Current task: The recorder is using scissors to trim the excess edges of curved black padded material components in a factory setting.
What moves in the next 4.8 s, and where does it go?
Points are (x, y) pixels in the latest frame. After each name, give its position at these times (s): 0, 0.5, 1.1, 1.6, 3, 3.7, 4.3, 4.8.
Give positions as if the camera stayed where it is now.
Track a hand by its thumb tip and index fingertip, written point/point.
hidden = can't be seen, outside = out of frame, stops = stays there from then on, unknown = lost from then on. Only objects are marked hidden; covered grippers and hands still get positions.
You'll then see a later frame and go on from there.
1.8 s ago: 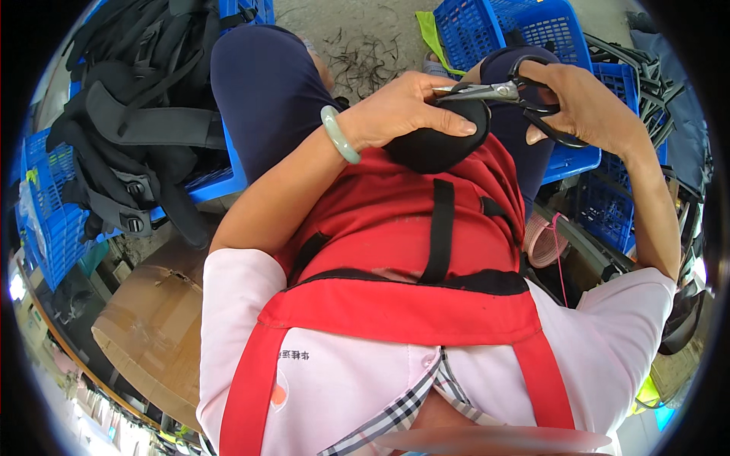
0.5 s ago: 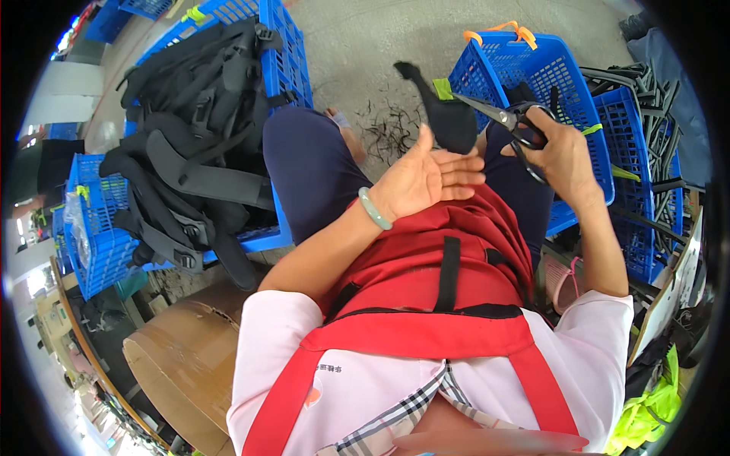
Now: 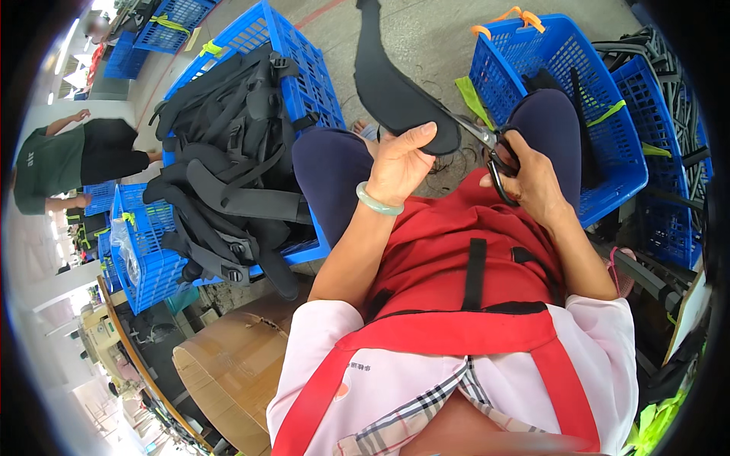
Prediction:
black-handled scissors: (490, 141) (476, 142) (472, 167) (466, 163) (449, 154) stops
curved black padded strap: (388, 89) (366, 90) (364, 88) (369, 97) (363, 98) (361, 102) stops
left hand: (428, 123)/(424, 104) (425, 139)/(419, 123) (425, 148)/(418, 134) (413, 140)/(411, 127) (412, 140)/(404, 124) (407, 141)/(401, 128) (408, 141)/(402, 127) (397, 132)/(390, 120)
right hand: (486, 181)/(508, 154) (472, 176)/(493, 145) (466, 207)/(482, 169) (464, 206)/(482, 173) (446, 199)/(464, 166) (451, 203)/(466, 167) (450, 191)/(470, 172) (446, 192)/(461, 160)

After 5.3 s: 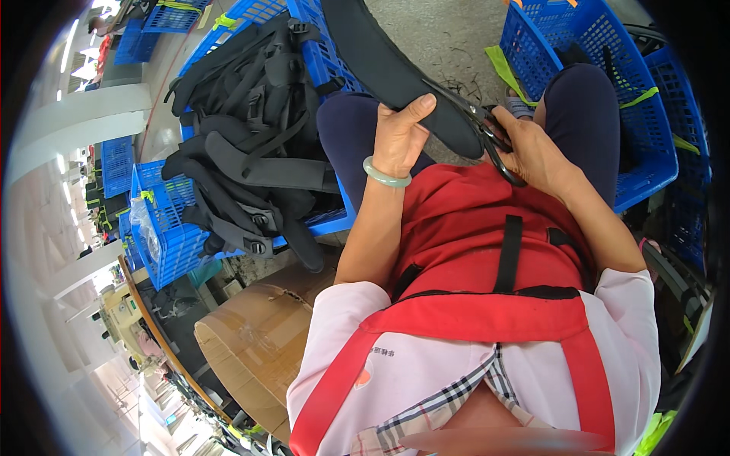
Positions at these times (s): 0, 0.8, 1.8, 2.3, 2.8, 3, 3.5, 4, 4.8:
curved black padded strap: (381, 66) (388, 71) (392, 77) (394, 78) (392, 78) (391, 77) (390, 77) (392, 77) (400, 80)
right hand: (485, 155)/(498, 127) (488, 151)/(493, 118) (491, 148)/(493, 122) (505, 163)/(503, 125) (494, 154)/(495, 121) (496, 156)/(497, 119) (493, 153)/(496, 121) (491, 169)/(496, 128) (490, 147)/(497, 126)

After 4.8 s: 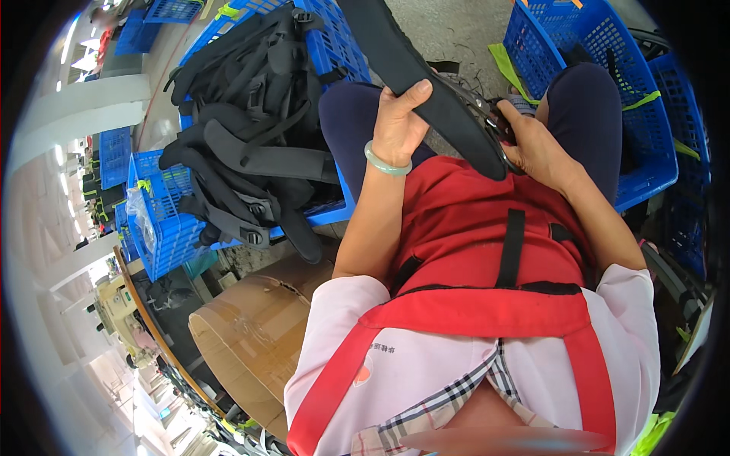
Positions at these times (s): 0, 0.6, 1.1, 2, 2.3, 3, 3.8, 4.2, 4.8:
curved black padded strap: (405, 68) (399, 68) (404, 69) (396, 75) (393, 73) (393, 75) (405, 82) (413, 87) (414, 91)
left hand: (424, 86)/(421, 69) (430, 88)/(422, 74) (429, 89)/(426, 74) (411, 78)/(402, 62) (421, 89)/(410, 77) (432, 99)/(425, 82) (427, 98)/(423, 85) (414, 93)/(412, 79) (426, 98)/(418, 85)
right hand: (493, 139)/(501, 119) (481, 135)/(492, 118) (491, 146)/(496, 109) (497, 130)/(507, 112) (491, 139)/(500, 115) (487, 138)/(496, 119) (480, 138)/(489, 114) (487, 141)/(491, 116) (478, 147)/(488, 123)

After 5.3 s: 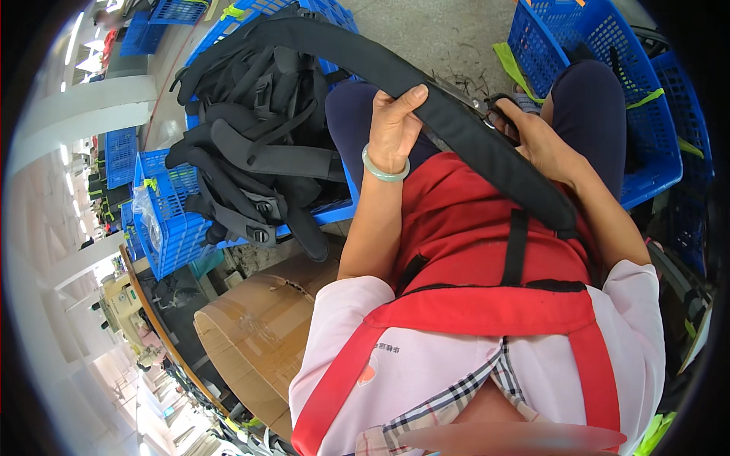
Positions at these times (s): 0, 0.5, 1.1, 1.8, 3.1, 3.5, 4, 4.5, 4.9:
black-handled scissors: (490, 114) (488, 111) (515, 83) (647, 97) (580, 39) (589, 46) (471, 45) (488, 33) (486, 50)
curved black padded strap: (422, 93) (426, 96) (444, 79) (607, 59) hidden hidden hidden hidden hidden
curved black padded strap with buckle: (261, 160) (261, 160) (261, 160) hidden (244, 169) (224, 154) outside outside outside
left hand: (420, 93)/(417, 79) (429, 96)/(422, 83) (456, 88)/(453, 77) (456, 96)/(462, 88) (318, 161)/(301, 169) (290, 148)/(287, 131) (442, 38)/(411, 18) (440, 48)/(433, 35) (448, 54)/(436, 40)
right hand: (493, 150)/(498, 119) (487, 140)/(490, 116) (494, 106)/(500, 107) (634, 77)/(634, 81) (578, 54)/(590, 47) (585, 59)/(594, 51) (453, 79)/(468, 64) (470, 62)/(479, 65) (468, 72)/(485, 65)

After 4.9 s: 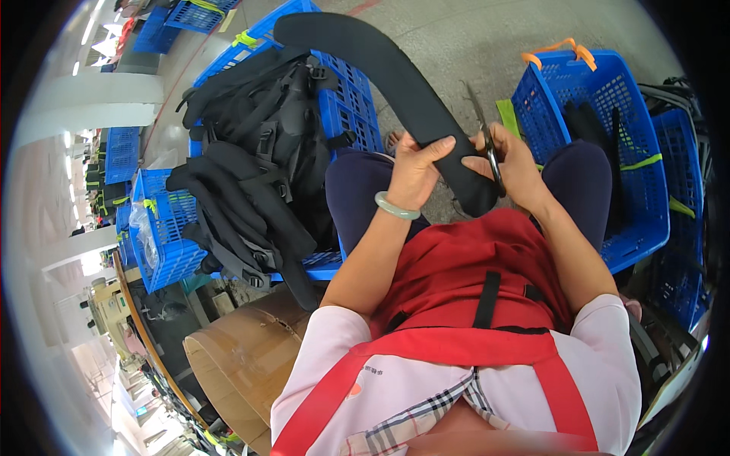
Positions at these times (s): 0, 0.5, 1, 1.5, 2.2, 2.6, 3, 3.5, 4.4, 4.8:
black-handled scissors: (488, 139) (481, 142) (520, 118) (539, 133) (517, 153) (620, 150) (589, 155) (601, 159) (507, 178) (501, 184)
curved black padded strap with buckle: (413, 100) (382, 116) (468, 99) (494, 186) (465, 199) (504, 112) (436, 129) (424, 126) (394, 126) (407, 127)
left hand: (450, 140)/(441, 123) (393, 102)/(387, 93) (478, 161)/(472, 150) (479, 153)/(482, 140) (486, 149)/(489, 133) (428, 122)/(425, 111) (417, 120)/(410, 107) (403, 120)/(397, 104) (434, 147)/(426, 130) (446, 156)/(437, 136)
right hand: (466, 162)/(484, 155) (473, 178)/(483, 162) (489, 143)/(508, 124) (510, 146)/(522, 148) (489, 170)/(495, 161) (594, 137)/(588, 124) (559, 152)/(554, 143) (570, 162)/(574, 152) (498, 227)/(515, 186) (493, 228)/(512, 189)

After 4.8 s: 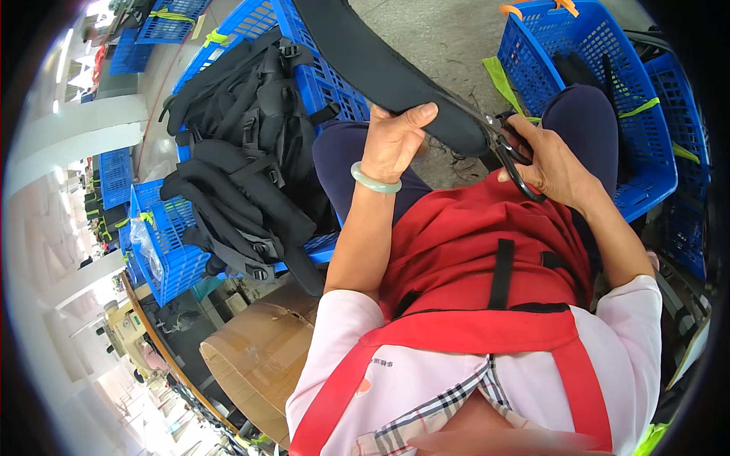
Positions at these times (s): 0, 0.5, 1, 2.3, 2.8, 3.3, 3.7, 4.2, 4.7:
black-handled scissors: (497, 132) (497, 131) (493, 126) (479, 118) (543, 82) (610, 136) (631, 95) (587, 40) (536, 51)
curved black padded strap with buckle: (376, 68) (379, 73) (380, 72) (394, 73) (506, 70) (604, 98) hidden hidden hidden
curved black padded strap with buckle: (230, 254) (230, 254) (230, 254) (230, 254) (230, 254) (230, 254) (230, 254) (210, 247) (221, 216)
left hand: (432, 108)/(420, 89) (432, 107)/(421, 87) (425, 100)/(416, 79) (435, 103)/(429, 86) (477, 132)/(484, 119) (484, 131)/(490, 118) (416, 105)/(413, 91) (242, 253)/(228, 262) (247, 180)/(244, 151)
right hand: (497, 180)/(510, 138) (497, 175)/(513, 141) (496, 157)/(509, 132) (482, 141)/(490, 123) (524, 100)/(532, 109) (601, 121)/(601, 126) (624, 96)/(609, 90) (583, 47)/(577, 42) (533, 69)/(535, 57)

